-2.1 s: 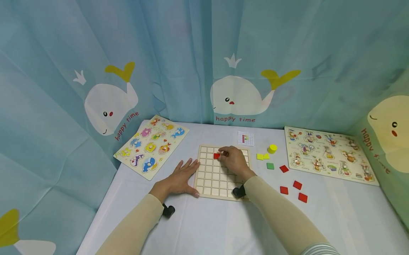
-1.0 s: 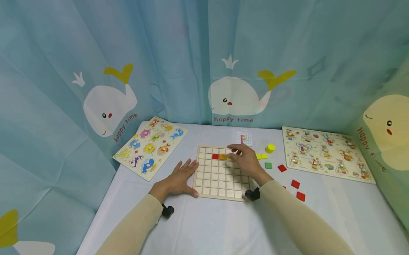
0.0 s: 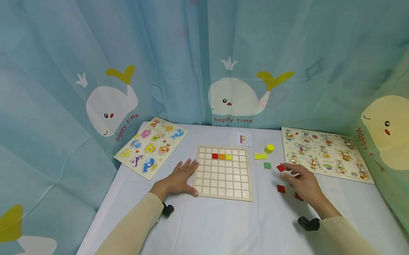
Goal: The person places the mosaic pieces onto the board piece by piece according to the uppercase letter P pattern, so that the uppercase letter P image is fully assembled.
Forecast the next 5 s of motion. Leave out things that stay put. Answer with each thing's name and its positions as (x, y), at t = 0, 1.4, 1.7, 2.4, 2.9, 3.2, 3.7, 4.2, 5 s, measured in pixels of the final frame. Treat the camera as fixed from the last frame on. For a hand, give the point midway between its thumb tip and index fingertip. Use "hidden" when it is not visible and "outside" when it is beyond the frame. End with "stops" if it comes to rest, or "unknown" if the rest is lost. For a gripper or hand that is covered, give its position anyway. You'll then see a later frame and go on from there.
red square mosaic tile: (298, 197) (299, 193) (298, 192) (295, 181) (277, 167) (262, 162) (241, 156) (226, 155) (217, 159)
right hand: (288, 169) (309, 193) (309, 192) (305, 182) (286, 168) (272, 162) (251, 157) (236, 156) (226, 159)

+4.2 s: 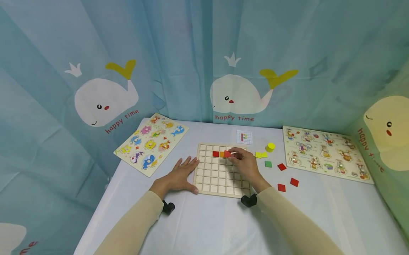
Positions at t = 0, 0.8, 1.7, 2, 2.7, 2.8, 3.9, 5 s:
red square mosaic tile: (228, 154) (218, 157) (216, 159) stops
right hand: (237, 155) (227, 157) (224, 160) (224, 160) (224, 160) (224, 160) (230, 155) (281, 162)

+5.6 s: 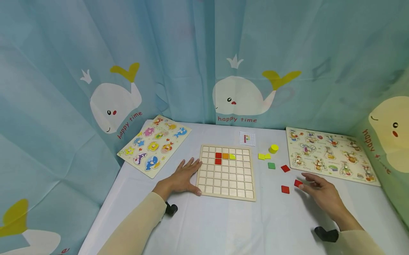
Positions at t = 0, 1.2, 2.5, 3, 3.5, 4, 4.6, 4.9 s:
red square mosaic tile: (298, 183) (299, 183) (300, 176) (292, 171) (281, 166) (267, 164) (249, 159) (239, 158)
right hand: (308, 178) (310, 184) (311, 178) (302, 172) (290, 167) (277, 164) (259, 158) (249, 158)

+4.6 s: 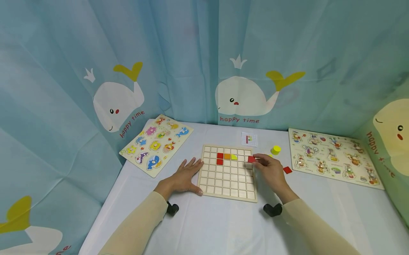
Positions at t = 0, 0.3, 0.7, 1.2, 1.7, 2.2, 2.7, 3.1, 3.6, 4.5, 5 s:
red square mosaic tile: (251, 159) (241, 159) (229, 161) (222, 164) (221, 167) stops
right hand: (261, 159) (251, 159) (239, 162) (232, 165) (229, 168) (229, 169) (228, 169) (228, 169) (229, 168) (259, 165) (285, 178)

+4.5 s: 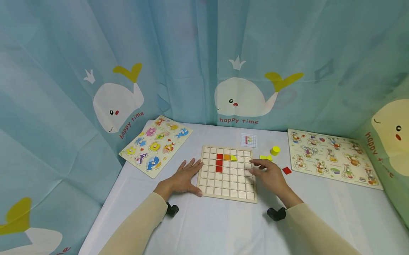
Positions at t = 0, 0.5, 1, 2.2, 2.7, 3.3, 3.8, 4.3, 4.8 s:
red square mosaic tile: (286, 192) (286, 192) (286, 192) (285, 186) (286, 181) (282, 178) (278, 175) (269, 172) (257, 168)
right hand: (258, 166) (285, 179) (293, 190) (296, 187) (297, 183) (293, 179) (287, 176) (279, 173) (267, 169)

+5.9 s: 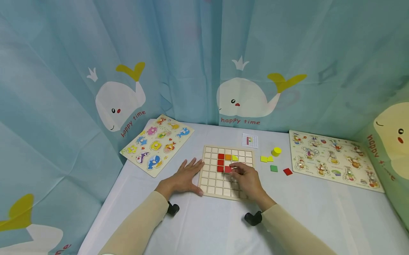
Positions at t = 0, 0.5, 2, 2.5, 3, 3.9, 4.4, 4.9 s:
red square mosaic tile: (228, 169) (222, 172) (220, 175) stops
right hand: (238, 170) (232, 174) (229, 176) (229, 176) (230, 176) (235, 170) (270, 163) (302, 168)

